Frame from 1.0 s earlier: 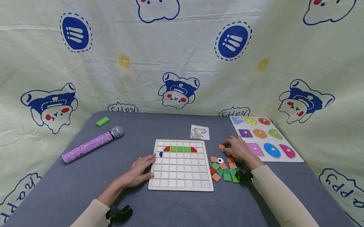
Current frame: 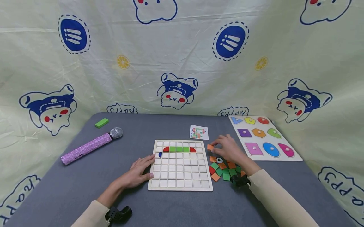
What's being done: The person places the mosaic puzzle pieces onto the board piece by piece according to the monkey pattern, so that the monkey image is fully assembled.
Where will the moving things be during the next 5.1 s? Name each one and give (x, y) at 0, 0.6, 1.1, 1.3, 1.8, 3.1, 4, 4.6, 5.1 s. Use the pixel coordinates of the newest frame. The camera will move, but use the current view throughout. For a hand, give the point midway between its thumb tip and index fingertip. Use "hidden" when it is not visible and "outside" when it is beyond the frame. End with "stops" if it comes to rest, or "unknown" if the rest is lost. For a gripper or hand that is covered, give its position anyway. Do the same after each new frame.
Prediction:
orange square tile: (210, 148) (188, 154) (170, 155) (167, 155) stops
round eye tile: (220, 160) (220, 160) (220, 160) (220, 160) (220, 160) hidden (221, 158) (222, 158) (212, 156)
right hand: (217, 147) (195, 153) (178, 154) (175, 154) (173, 154) (216, 155) (226, 156) (227, 158) (217, 157)

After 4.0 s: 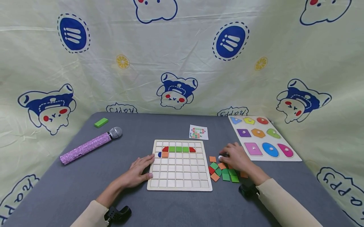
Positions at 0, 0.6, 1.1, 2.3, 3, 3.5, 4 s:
round eye tile: (220, 158) (221, 158) (211, 156) (172, 154) stops
right hand: (225, 156) (226, 158) (216, 157) (178, 154) (178, 154) (188, 151) (214, 149)

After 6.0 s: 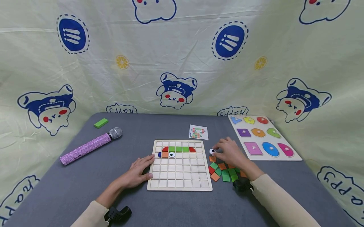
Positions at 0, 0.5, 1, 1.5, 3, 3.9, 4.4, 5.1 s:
round eye tile: (212, 151) (192, 154) (186, 154) stops
orange square tile: (213, 159) hidden hidden hidden (213, 159) (212, 159) (212, 157) (196, 155)
right hand: (218, 152) (198, 155) (192, 154) (192, 154) (220, 159) (218, 159) (218, 158) (203, 155)

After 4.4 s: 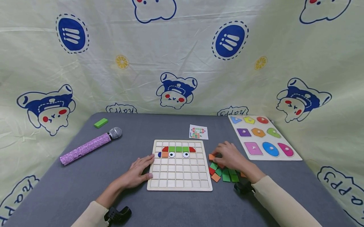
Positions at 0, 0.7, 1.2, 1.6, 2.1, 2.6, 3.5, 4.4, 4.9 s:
orange square tile: (212, 157) (196, 155) stops
right hand: (218, 158) (203, 155) (200, 154) (200, 154) (213, 153) (233, 155) (246, 165) (243, 167) (248, 170)

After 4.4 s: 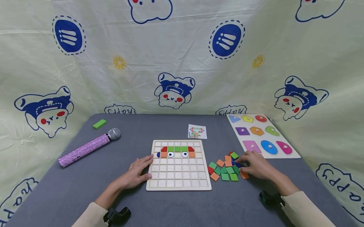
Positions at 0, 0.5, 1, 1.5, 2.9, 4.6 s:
blue semicircle tile: (239, 165) (240, 167) (240, 167) (237, 164) (232, 159) (197, 153)
right hand: (242, 166) (246, 168) (247, 172) (243, 163) (236, 160) (202, 154)

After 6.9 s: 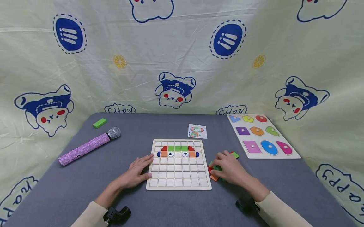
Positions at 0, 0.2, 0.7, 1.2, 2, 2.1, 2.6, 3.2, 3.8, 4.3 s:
red quarter-circle tile: (210, 170) (210, 169) (210, 166) (211, 165) (211, 165) (211, 165) (211, 165) (212, 164) (209, 163) (184, 160)
right hand: (216, 169) (215, 169) (216, 166) (216, 165) (214, 165) (215, 165) (220, 165) (218, 167) (215, 163) (192, 160)

